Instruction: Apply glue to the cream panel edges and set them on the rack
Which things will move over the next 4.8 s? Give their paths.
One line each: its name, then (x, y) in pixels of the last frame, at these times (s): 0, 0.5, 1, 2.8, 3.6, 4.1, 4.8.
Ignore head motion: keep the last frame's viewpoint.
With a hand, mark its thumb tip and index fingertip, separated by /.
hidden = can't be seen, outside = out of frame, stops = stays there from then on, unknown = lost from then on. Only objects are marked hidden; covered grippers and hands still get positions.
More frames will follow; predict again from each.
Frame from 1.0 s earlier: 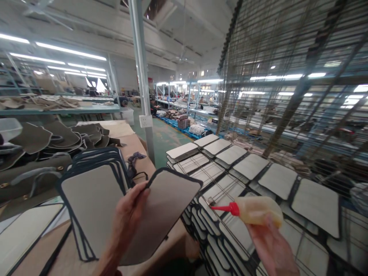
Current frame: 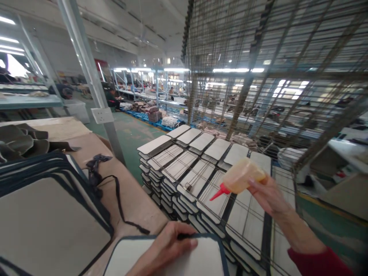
cream panel with dark trim: (167, 263) (150, 211) (141, 214) (130, 211) (131, 217) (129, 216) (130, 209)
glue bottle with red nozzle: (240, 177) (255, 167) (236, 174) (254, 185) (251, 189) (254, 195) (252, 203)
left hand: (198, 241)/(199, 247) (180, 208)/(184, 211) (174, 214)/(182, 215) (168, 185)/(170, 189) (168, 181)/(163, 187) (166, 179)/(164, 185) (162, 174)/(161, 179)
right hand: (248, 177)/(246, 164) (273, 171)/(251, 142) (251, 177)/(233, 149) (262, 192)/(262, 164) (263, 195)/(258, 167) (264, 199)/(257, 172) (262, 214)/(251, 178)

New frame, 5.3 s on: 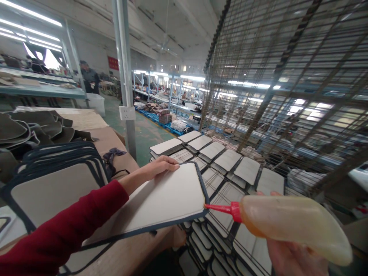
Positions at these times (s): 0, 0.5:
right hand: (282, 225)/(282, 213) (279, 216)/(286, 202)

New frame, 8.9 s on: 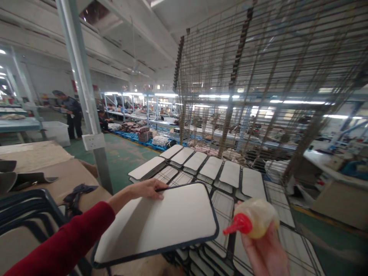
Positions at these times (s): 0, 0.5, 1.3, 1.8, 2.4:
cream panel with dark trim: (161, 220) (161, 239) (151, 252) (145, 246) (146, 240)
glue bottle with red nozzle: (255, 219) (273, 207) (274, 213) (277, 221) (279, 223)
left hand: (166, 201)/(173, 198) (167, 211)/(176, 211) (158, 218)/(171, 216) (151, 218)/(167, 213) (148, 215)/(163, 209)
right hand: (271, 218)/(254, 209) (289, 209)/(275, 194) (291, 221)/(276, 193) (293, 231)/(278, 196) (287, 229)/(284, 202)

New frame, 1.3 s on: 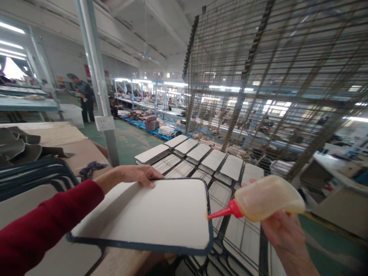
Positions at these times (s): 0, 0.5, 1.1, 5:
cream panel with dark trim: (149, 215) (145, 211) (146, 207) (163, 191)
glue bottle with red nozzle: (265, 199) (265, 204) (267, 207) (222, 220)
left hand: (157, 190)/(169, 191) (151, 189)/(165, 189) (149, 188)/(163, 186) (162, 173)/(163, 172)
right hand: (278, 205)/(271, 183) (278, 212)/(271, 185) (272, 211)/(277, 190) (220, 223)/(220, 211)

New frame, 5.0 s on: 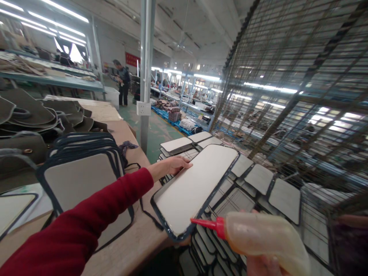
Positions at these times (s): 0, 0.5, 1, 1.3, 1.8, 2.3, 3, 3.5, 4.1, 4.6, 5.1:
cream panel with dark trim: (194, 186) (194, 185) (192, 184) (191, 188) (192, 194) (191, 192) (186, 192) (185, 193) (181, 187) (188, 186) (190, 183)
glue bottle with red nozzle: (262, 238) (276, 224) (267, 200) (262, 188) (245, 180) (264, 188) (226, 201) (239, 193) (227, 202) (268, 214) (253, 226)
left hand: (197, 168)/(195, 167) (196, 167)/(194, 165) (195, 167)/(191, 165) (195, 171)/(193, 168) (193, 176)/(197, 172) (192, 178)/(199, 173) (185, 181)/(194, 173) (185, 179)/(194, 171) (180, 173)/(186, 165) (183, 171)/(189, 165) (186, 169)/(190, 164)
right hand: (260, 241)/(258, 227) (279, 228)/(287, 211) unknown

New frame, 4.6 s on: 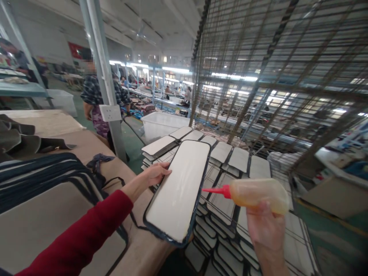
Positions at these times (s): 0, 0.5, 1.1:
cream panel with dark trim: (181, 188) (183, 184) (191, 177)
glue bottle with red nozzle: (256, 195) (246, 208) (296, 223)
left hand: (173, 174)/(177, 166) (175, 172)/(178, 165) (185, 168)/(187, 161)
right hand: (263, 197)/(266, 187) (248, 212)/(256, 197) (310, 228)/(302, 212)

